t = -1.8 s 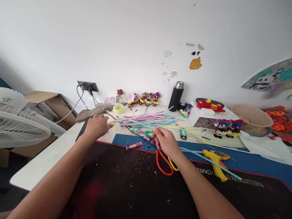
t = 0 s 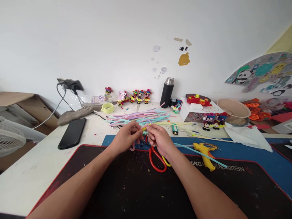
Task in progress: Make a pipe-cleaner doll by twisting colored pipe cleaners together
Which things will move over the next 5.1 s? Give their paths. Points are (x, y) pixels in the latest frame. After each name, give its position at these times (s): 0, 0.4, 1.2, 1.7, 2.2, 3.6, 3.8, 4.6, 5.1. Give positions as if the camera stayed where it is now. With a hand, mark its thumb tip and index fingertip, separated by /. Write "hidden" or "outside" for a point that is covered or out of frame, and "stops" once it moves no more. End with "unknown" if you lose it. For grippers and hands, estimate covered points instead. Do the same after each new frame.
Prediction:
pink and yellow pipe-cleaner piece: (143, 129) (142, 129) (140, 132) (142, 132) (143, 132) (139, 136) (138, 138) (144, 132) (142, 127)
left hand: (146, 130)/(141, 131) (143, 126)/(139, 130) (144, 128)/(141, 129) (145, 128)/(141, 129) (146, 130)/(143, 131) (145, 133)/(141, 139) (144, 134)/(141, 140) (146, 136)/(146, 140) (141, 135)/(143, 123)
right hand: (146, 125)/(149, 131) (144, 126)/(147, 133) (142, 128)/(143, 133) (142, 128)/(144, 133) (144, 126)/(146, 131) (141, 127)/(144, 133) (141, 128)/(142, 134) (148, 121)/(150, 130) (151, 119)/(154, 128)

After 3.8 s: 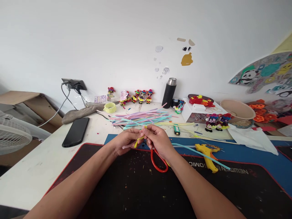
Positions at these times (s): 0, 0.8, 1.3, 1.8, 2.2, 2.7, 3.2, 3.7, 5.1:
pink and yellow pipe-cleaner piece: (141, 137) (147, 132) (146, 127) (144, 127) (142, 130) (142, 128) (141, 126) (140, 127) (139, 130)
left hand: (146, 134)/(143, 140) (147, 135)/(148, 140) (143, 135)/(145, 123) (147, 131)/(147, 127) (150, 133)/(150, 129) (146, 128)/(146, 129) (143, 126)/(142, 128) (146, 130)/(143, 131) (143, 133)/(141, 133)
right hand: (143, 128)/(144, 134) (150, 121)/(152, 130) (153, 119)/(156, 128) (150, 121)/(153, 130) (151, 121)/(153, 130) (149, 122)/(152, 131) (145, 125)/(147, 131) (144, 126)/(148, 132) (142, 130)/(144, 138)

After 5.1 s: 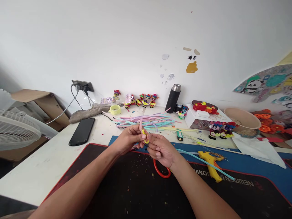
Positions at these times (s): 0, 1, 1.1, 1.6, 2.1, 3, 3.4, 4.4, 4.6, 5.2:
pink and yellow pipe-cleaner piece: (144, 133) (143, 130) (143, 131) (142, 133) (140, 136) (143, 139) (145, 141) (145, 139) (146, 137) (148, 135)
left hand: (149, 137)/(146, 137) (150, 133)/(145, 134) (150, 134)/(144, 135) (146, 134)/(141, 137) (144, 139)/(140, 142) (146, 144)/(145, 151) (151, 147)/(146, 155) (145, 144)/(141, 148) (146, 142)/(143, 148) (147, 138)/(153, 134)
right hand: (147, 134)/(148, 142) (144, 136)/(145, 140) (145, 136)/(146, 142) (142, 137)/(144, 148) (143, 139)/(144, 147) (144, 137)/(147, 148) (143, 137)/(149, 147) (145, 137)/(147, 144) (146, 135)/(149, 143) (147, 133)/(152, 141)

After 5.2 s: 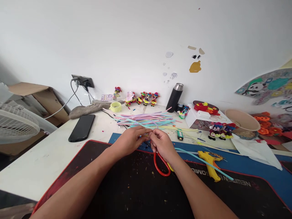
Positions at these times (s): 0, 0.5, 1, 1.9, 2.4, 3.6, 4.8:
left hand: (148, 137)/(154, 133) (145, 135)/(145, 141) (145, 136)/(149, 137) (148, 137)/(145, 144) (142, 138)/(148, 138) (147, 136)/(146, 140) (147, 138)/(146, 138)

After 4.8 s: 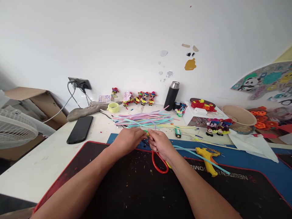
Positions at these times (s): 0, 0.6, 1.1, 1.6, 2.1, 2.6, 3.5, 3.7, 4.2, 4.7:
left hand: (145, 136)/(143, 137) (145, 136)/(142, 141) (149, 133)/(144, 142) (144, 134)/(141, 137) (148, 131)/(139, 140) (145, 136)/(143, 140) (144, 137)/(145, 138) (143, 137)/(143, 140) (145, 137)/(142, 141) (146, 136)/(144, 141)

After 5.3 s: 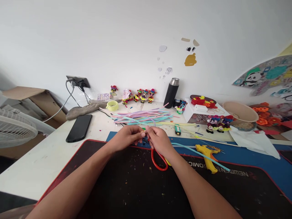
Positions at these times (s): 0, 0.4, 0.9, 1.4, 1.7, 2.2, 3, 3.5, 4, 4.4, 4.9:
left hand: (147, 133)/(144, 138) (145, 133)/(144, 139) (142, 134)/(140, 138) (144, 129)/(139, 137) (144, 130)/(139, 138) (144, 129)/(141, 138) (145, 130)/(141, 136) (147, 131)/(143, 135) (147, 130)/(143, 133) (147, 131)/(142, 135) (144, 126)/(141, 134)

